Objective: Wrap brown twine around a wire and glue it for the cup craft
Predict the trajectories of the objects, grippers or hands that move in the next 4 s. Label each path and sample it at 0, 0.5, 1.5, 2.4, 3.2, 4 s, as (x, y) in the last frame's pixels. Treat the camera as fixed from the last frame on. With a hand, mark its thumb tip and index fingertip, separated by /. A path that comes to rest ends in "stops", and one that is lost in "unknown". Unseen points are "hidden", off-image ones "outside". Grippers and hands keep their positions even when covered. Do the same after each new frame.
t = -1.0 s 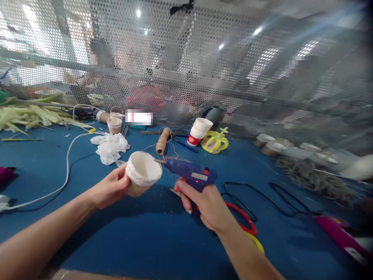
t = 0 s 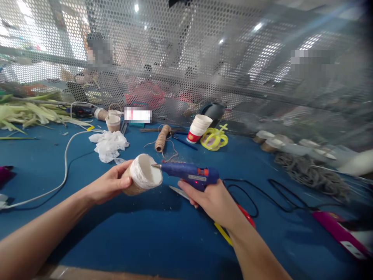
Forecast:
twine-wrapped paper cup with white lace trim: (143, 174) (143, 173) (142, 169) (143, 175) (139, 167) (136, 164)
blue hot glue gun: (192, 176) (198, 173) (189, 171) (192, 175) (198, 169) (191, 175)
left hand: (129, 179)/(146, 164) (130, 181)/(146, 163) (134, 178)/(144, 158) (133, 182)/(145, 165) (135, 179)/(140, 156) (139, 178)/(136, 157)
right hand: (180, 182)/(189, 195) (183, 180)/(185, 188) (174, 176)/(174, 188) (179, 183)/(185, 192) (184, 175)/(181, 179) (178, 181)/(184, 191)

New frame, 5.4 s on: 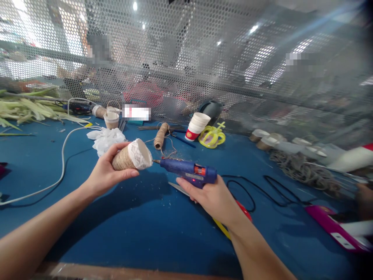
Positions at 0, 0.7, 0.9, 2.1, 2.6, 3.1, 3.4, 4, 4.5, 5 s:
twine-wrapped paper cup with white lace trim: (133, 157) (143, 166) (141, 164) (141, 162) (140, 162) (140, 160) (140, 160) (140, 161) (141, 163) (142, 164)
blue hot glue gun: (190, 172) (190, 165) (185, 165) (192, 163) (188, 169) (193, 164) (188, 165) (191, 168) (189, 170) (193, 170)
left hand: (137, 171)/(131, 146) (136, 176)/(144, 154) (136, 176)/(142, 153) (139, 176)/(140, 153) (141, 176)/(138, 154) (139, 173)/(138, 152) (140, 173)/(138, 151) (141, 175)/(137, 153) (142, 179)/(137, 155) (142, 181)/(138, 156)
right hand: (177, 179)/(181, 184) (180, 169)/(178, 182) (176, 170)/(174, 183) (179, 169)/(178, 180) (176, 176)/(182, 187) (181, 168)/(178, 178) (175, 170)/(173, 181) (176, 175)/(187, 193) (177, 179)/(186, 190) (180, 178)/(192, 191)

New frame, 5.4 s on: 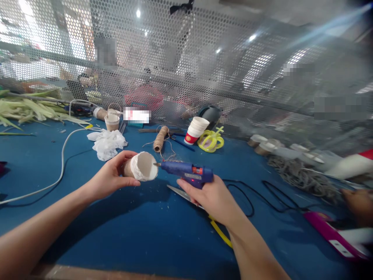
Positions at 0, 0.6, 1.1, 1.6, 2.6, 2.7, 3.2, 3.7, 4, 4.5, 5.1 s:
twine-wrapped paper cup with white lace trim: (141, 167) (143, 173) (138, 164) (138, 161) (137, 165) (137, 165) (137, 164) (135, 161) (134, 161) (135, 161) (138, 164)
blue hot glue gun: (188, 173) (200, 170) (188, 176) (198, 169) (189, 174) (189, 174) (189, 175) (187, 175) (188, 175) (189, 175) (196, 168)
left hand: (140, 182)/(138, 158) (134, 176)/(146, 163) (134, 174)/(139, 152) (135, 175)/(137, 152) (142, 180)/(135, 153) (142, 181)/(136, 153) (141, 180)/(135, 153) (139, 176)/(133, 151) (138, 174)/(132, 149) (138, 175)/(132, 150) (141, 184)/(137, 153)
right hand: (179, 181)/(190, 194) (185, 175)/(184, 184) (177, 184)/(187, 196) (182, 175)/(180, 186) (176, 179)/(188, 195) (176, 179)/(187, 194) (176, 180)/(189, 196) (176, 182)/(189, 199) (176, 183)/(189, 198) (176, 181)/(190, 197) (182, 174)/(178, 181)

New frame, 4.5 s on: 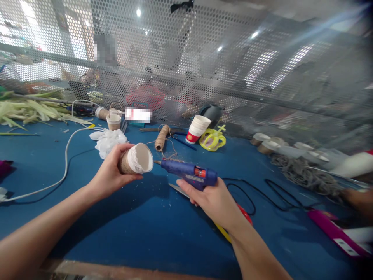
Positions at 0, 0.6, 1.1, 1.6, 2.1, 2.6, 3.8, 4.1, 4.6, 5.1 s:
twine-wrapped paper cup with white lace trim: (137, 159) (140, 163) (140, 164) (140, 164) (142, 167) (142, 169) (139, 163) (140, 164) (140, 165) (141, 168)
blue hot glue gun: (191, 173) (197, 166) (187, 167) (191, 167) (190, 170) (191, 171) (183, 172) (193, 167) (192, 170) (187, 171)
left hand: (141, 173)/(134, 148) (143, 181)/(139, 152) (142, 181)/(142, 154) (142, 181)/(144, 156) (142, 186)/(146, 159) (142, 187)/(145, 159) (145, 177)/(137, 153) (144, 180)/(137, 154) (144, 181)/(138, 155) (144, 183)/(140, 157)
right hand: (178, 179)/(191, 195) (184, 172)/(180, 179) (177, 170)/(173, 183) (179, 172)/(178, 183) (178, 178)/(180, 187) (180, 181)/(190, 193) (169, 177)/(171, 189) (179, 173)/(182, 190) (177, 177)/(180, 184) (176, 179)/(183, 188)

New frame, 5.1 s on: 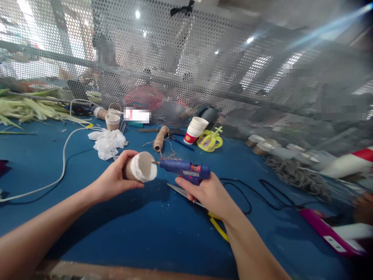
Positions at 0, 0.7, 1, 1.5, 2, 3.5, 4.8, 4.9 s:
left hand: (144, 183)/(139, 157) (142, 176)/(142, 156) (144, 177)/(141, 157) (145, 176)/(133, 152) (144, 176)/(134, 154) (144, 183)/(139, 158) (140, 178)/(140, 153) (140, 178)/(140, 153)
right hand: (175, 179)/(182, 187) (178, 171)/(173, 181) (171, 175)/(170, 186) (176, 173)/(174, 183) (173, 177)/(180, 190) (176, 181)/(184, 193) (177, 179)/(186, 190) (177, 179)/(187, 190)

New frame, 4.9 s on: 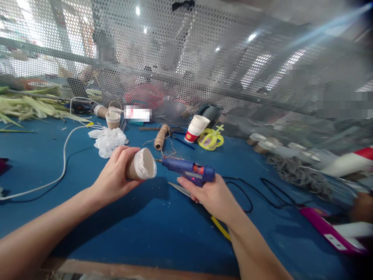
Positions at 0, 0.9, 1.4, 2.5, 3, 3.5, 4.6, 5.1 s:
twine-wrapped paper cup with white lace trim: (142, 165) (139, 162) (138, 159) (141, 163) (140, 163) (137, 158) (142, 165) (141, 164)
blue hot glue gun: (189, 171) (189, 174) (189, 176) (190, 164) (185, 169) (195, 165) (194, 169) (194, 168)
left hand: (141, 176)/(141, 151) (139, 172)/(138, 147) (138, 169)/(136, 144) (148, 182)/(140, 153) (146, 179)/(137, 153) (144, 174)/(134, 147) (145, 181)/(140, 154) (145, 179)/(138, 152)
right hand: (178, 178)/(188, 189) (177, 180)/(186, 189) (177, 183)/(184, 190) (182, 166)/(178, 180) (174, 174)/(172, 184) (180, 169)/(180, 179) (180, 175)/(181, 183) (182, 176)/(182, 185)

